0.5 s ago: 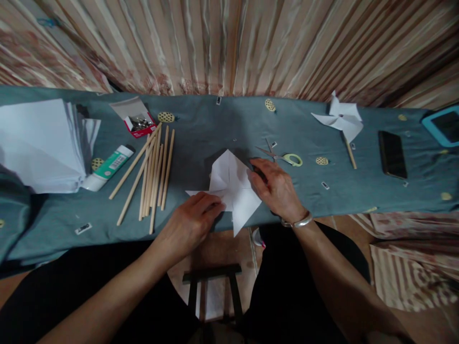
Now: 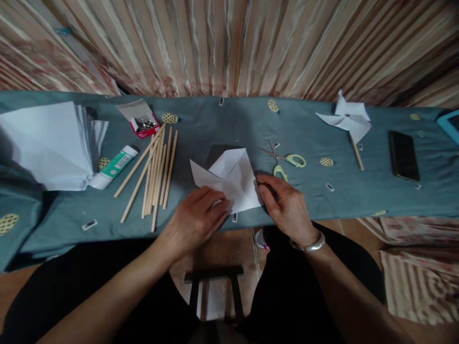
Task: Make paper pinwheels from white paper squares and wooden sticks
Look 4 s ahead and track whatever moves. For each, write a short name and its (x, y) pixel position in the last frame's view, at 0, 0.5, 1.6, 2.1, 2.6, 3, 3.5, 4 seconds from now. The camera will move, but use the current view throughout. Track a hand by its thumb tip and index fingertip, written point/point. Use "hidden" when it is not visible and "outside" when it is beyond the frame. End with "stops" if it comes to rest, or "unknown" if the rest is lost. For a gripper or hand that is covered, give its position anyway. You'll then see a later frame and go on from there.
left hand: (223, 208)/(228, 202) (236, 212)/(236, 212) (232, 221)/(238, 211) (232, 220)/(239, 211) stops
right hand: (262, 188)/(255, 181) (262, 189)/(253, 181) (245, 202)/(242, 203) (243, 200)/(241, 201) (243, 199)/(240, 197) (243, 199)/(238, 197) (243, 200)/(233, 196) (243, 201)/(233, 193)

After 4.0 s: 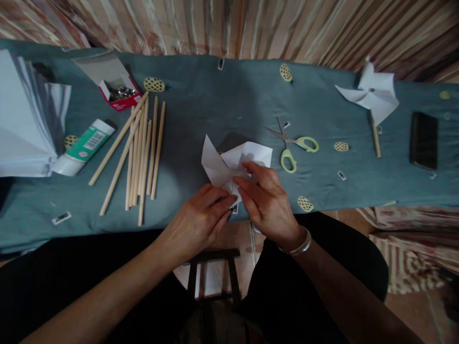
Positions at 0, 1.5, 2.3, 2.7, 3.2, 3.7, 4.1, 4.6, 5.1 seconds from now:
left hand: (231, 210)/(239, 200) (228, 209)/(237, 201) (214, 191)/(224, 182) (237, 213)/(239, 206) (233, 211)/(235, 208) (231, 208)/(232, 206) (230, 207)/(231, 206) (228, 208)/(238, 197) (228, 212)/(238, 203)
right hand: (244, 191)/(232, 182) (257, 156)/(252, 131) (258, 184)/(258, 167) (265, 181)/(262, 163) (277, 187)/(255, 179) (276, 189)/(259, 185) (263, 191)/(252, 188) (248, 190)/(245, 193) (242, 191)/(240, 182)

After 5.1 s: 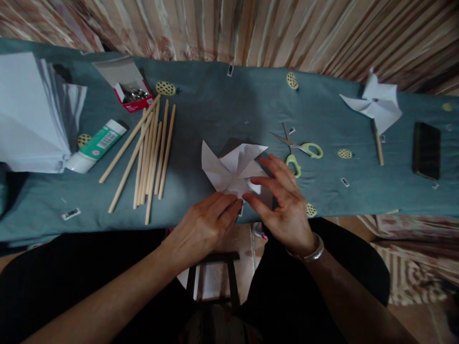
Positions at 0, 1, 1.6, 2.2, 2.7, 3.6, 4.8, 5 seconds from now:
right hand: (249, 194)/(247, 185) (251, 200)/(236, 189) (250, 200)/(235, 189) (250, 200)/(237, 190) (250, 198)/(236, 187) (246, 193)/(234, 181) (247, 192)/(232, 180) (243, 194)/(230, 179)

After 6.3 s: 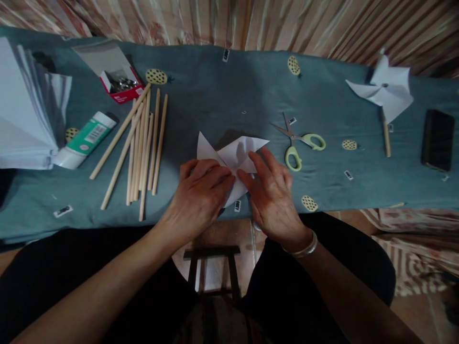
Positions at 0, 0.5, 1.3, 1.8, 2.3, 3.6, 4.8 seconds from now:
left hand: (230, 189)/(236, 183) (231, 187)/(236, 182) (232, 189)/(238, 181) (231, 186)/(237, 180) (224, 185)/(238, 177) (224, 177)/(235, 182) (228, 182)/(238, 176)
right hand: (252, 189)/(233, 174) (248, 186)/(228, 170) (250, 189)/(230, 168) (251, 192)/(233, 171) (251, 190)/(234, 169) (246, 181)/(233, 170) (252, 184)/(235, 169)

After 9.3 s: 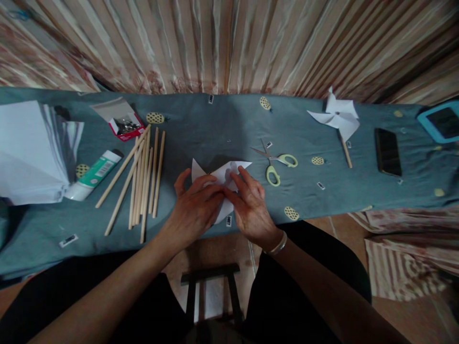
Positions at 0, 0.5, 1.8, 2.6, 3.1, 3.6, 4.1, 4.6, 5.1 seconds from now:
left hand: (221, 201)/(225, 199) (220, 201)/(225, 199) (222, 199)/(234, 196) (219, 202)/(231, 196) (207, 192)/(219, 189) (210, 195)/(220, 193) (211, 196)/(220, 195) (211, 195)/(221, 193) (208, 191)/(218, 190)

